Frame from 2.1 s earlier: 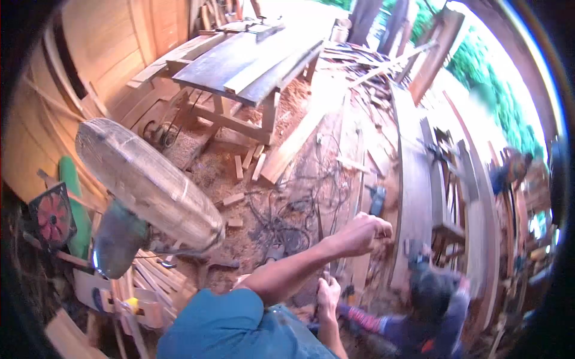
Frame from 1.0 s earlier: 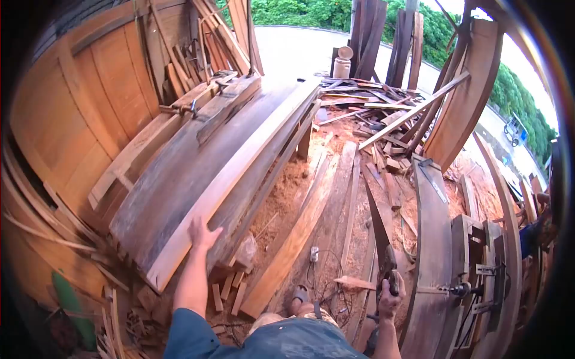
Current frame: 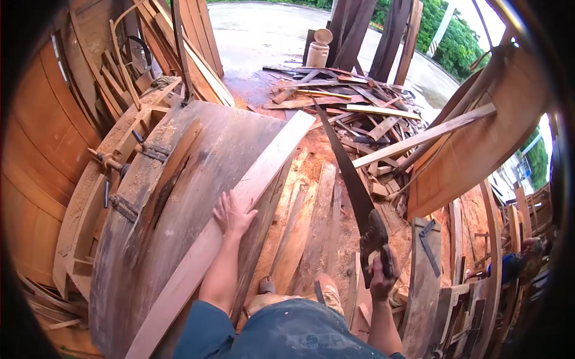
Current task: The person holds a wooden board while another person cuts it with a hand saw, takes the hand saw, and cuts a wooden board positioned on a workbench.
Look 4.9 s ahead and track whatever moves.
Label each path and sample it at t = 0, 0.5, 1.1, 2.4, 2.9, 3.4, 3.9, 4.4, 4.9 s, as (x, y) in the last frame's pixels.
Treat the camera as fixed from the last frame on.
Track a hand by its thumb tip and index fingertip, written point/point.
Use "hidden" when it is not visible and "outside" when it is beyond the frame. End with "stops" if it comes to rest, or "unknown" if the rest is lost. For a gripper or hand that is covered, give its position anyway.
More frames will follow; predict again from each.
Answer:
hand saw with dark handle: (358, 193) (350, 133) (333, 115) (328, 118) (319, 109) (314, 105) (309, 102) (311, 103) (313, 108)
long pale wooden board: (220, 224) (238, 187) (260, 156) stops
left hand: (253, 214)/(228, 194) (250, 186)/(228, 175) (279, 111)/(274, 117) stops
right hand: (375, 261)/(382, 250) (381, 177)/(381, 166) (370, 136)/(366, 126) (359, 128)/(352, 125) (348, 121)/(342, 117) (343, 120)/(338, 114) (336, 118)/(331, 113) (337, 120)/(333, 113) (343, 126)/(337, 120)

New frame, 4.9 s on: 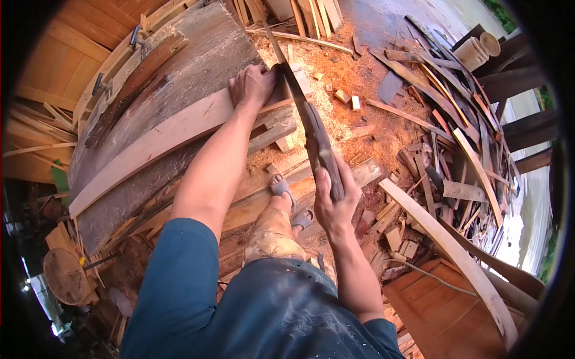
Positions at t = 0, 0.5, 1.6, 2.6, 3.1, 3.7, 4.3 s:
hand saw with dark handle: (301, 101) (305, 112) (319, 162) (319, 173) (320, 174) (304, 120) (302, 118)
left hand: (275, 68)/(266, 73) (276, 68)/(266, 73) (275, 67)/(266, 72) (288, 109)/(268, 69) stops
right hand: (324, 185)/(334, 163) (326, 195)/(340, 172) (340, 261)/(351, 237) (333, 242)/(345, 221) (334, 245)/(344, 227) (318, 197)/(328, 177) (315, 194)/(328, 173)

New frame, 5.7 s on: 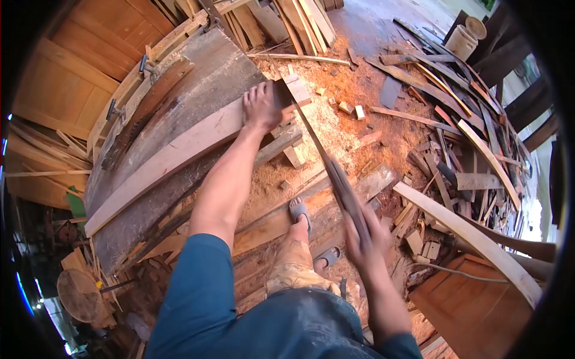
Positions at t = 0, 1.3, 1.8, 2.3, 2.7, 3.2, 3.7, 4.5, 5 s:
hand saw with dark handle: (322, 153) (313, 135) (299, 110) (294, 93) (328, 165) (334, 174) (337, 186) (318, 136) (313, 122)
long pale wooden board: (187, 144) (186, 145) (189, 145) (186, 145) (191, 144) (193, 143) (192, 142) (199, 138) (198, 137)
left hand: (289, 113)/(268, 80) (292, 117)/(265, 76) (288, 115)/(266, 80) (282, 108)/(266, 77) (287, 113)/(267, 79) (289, 116)/(266, 77) (285, 114)/(267, 78) (282, 112)/(269, 79) (278, 110)/(267, 77)
right hand: (344, 220)/(353, 199) (335, 199)/(344, 179) (318, 171)/(327, 153) (312, 149)/(321, 136) (349, 232)/(358, 212) (349, 230)/(355, 210) (358, 254)/(364, 233) (328, 205)/(343, 180) (327, 197)/(342, 169)

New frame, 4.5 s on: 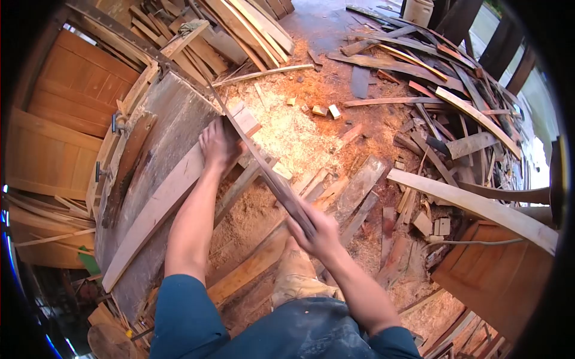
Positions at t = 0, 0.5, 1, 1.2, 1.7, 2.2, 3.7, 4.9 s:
hand saw with dark handle: (265, 166) (257, 154) (259, 149) (284, 187) (299, 103) (273, 129) (249, 163) (231, 149)
long pale wooden board: (171, 190) (170, 190) (169, 185) (172, 183) (161, 193) (144, 207) (158, 211) (155, 215)
left hand: (240, 144)/(218, 116) (235, 143)/(216, 115) (239, 144)/(217, 115) (238, 143)/(218, 114) (237, 144)/(224, 110) (231, 128)/(216, 119) (218, 115)/(218, 126) (227, 134)/(219, 123)
right hand: (292, 230)/(301, 202) (289, 222)/(296, 192) (296, 220)/(302, 190) (338, 268)/(342, 241) (312, 178)/(326, 156) (332, 232)/(344, 205) (295, 228)/(300, 198) (274, 207)/(279, 177)

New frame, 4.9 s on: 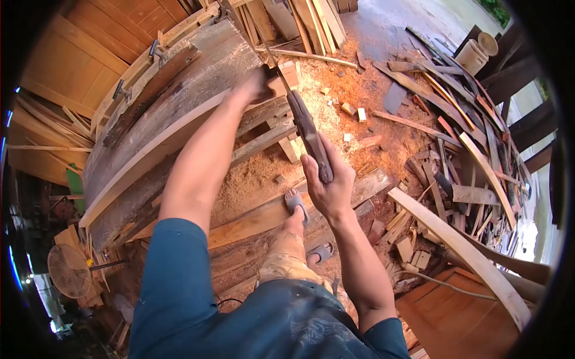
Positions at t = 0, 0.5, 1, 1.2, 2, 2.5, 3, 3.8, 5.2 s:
hand saw with dark handle: (290, 94) (297, 103) (315, 138) (309, 117) (332, 175) (325, 157) (305, 107) (286, 82) (358, 128)
long pale wooden board: (171, 139) (173, 137) (174, 134) (169, 139) (181, 131) (183, 126) (191, 112) (205, 97) (235, 205)
left hand: (273, 88)/(268, 76) (275, 90)/(263, 77) (280, 91)/(261, 76) (274, 88)/(269, 74) (274, 88)/(271, 76) (272, 84)/(271, 76) (270, 86)/(269, 79) (267, 96)/(264, 82) (137, 199)/(152, 200)
right hand: (309, 160)/(322, 136) (323, 181)/(332, 159) (338, 219)/(353, 186) (318, 192)/(334, 164) (351, 273)/(372, 238) (347, 257)/(363, 222) (336, 187)/(346, 152) (313, 155)/(324, 127) (367, 139)/(374, 134)

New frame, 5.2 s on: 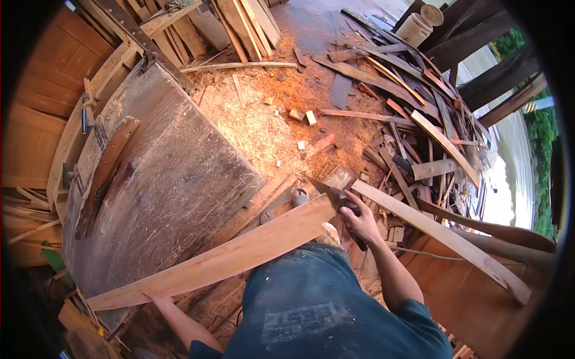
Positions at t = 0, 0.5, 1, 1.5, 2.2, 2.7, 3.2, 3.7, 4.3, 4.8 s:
hand saw with dark handle: (331, 193) (332, 186) (321, 171) (342, 150) (359, 178) (357, 158) (280, 190) (293, 223) (297, 229) (302, 232)
long pale wooden board: (225, 258) (205, 273) (183, 311) hidden (166, 203) (170, 229) (158, 240) (165, 238) stops
left hand: (140, 289)/(150, 281) (137, 319)/(139, 306) outside/(124, 357) (105, 349)/(85, 327) (128, 265)/(114, 258) (221, 221)/(192, 185) (233, 167)/(224, 157) (236, 150)/(229, 154) stops
right hand: (342, 208)/(345, 193) (325, 192)/(325, 185) (324, 179)/(321, 168) (347, 162)/(348, 152) (373, 189)/(374, 182) (374, 199)/(378, 189) (322, 262)/(334, 240) (322, 282)/(335, 258) (336, 286)/(337, 260) (341, 285)/(343, 263)

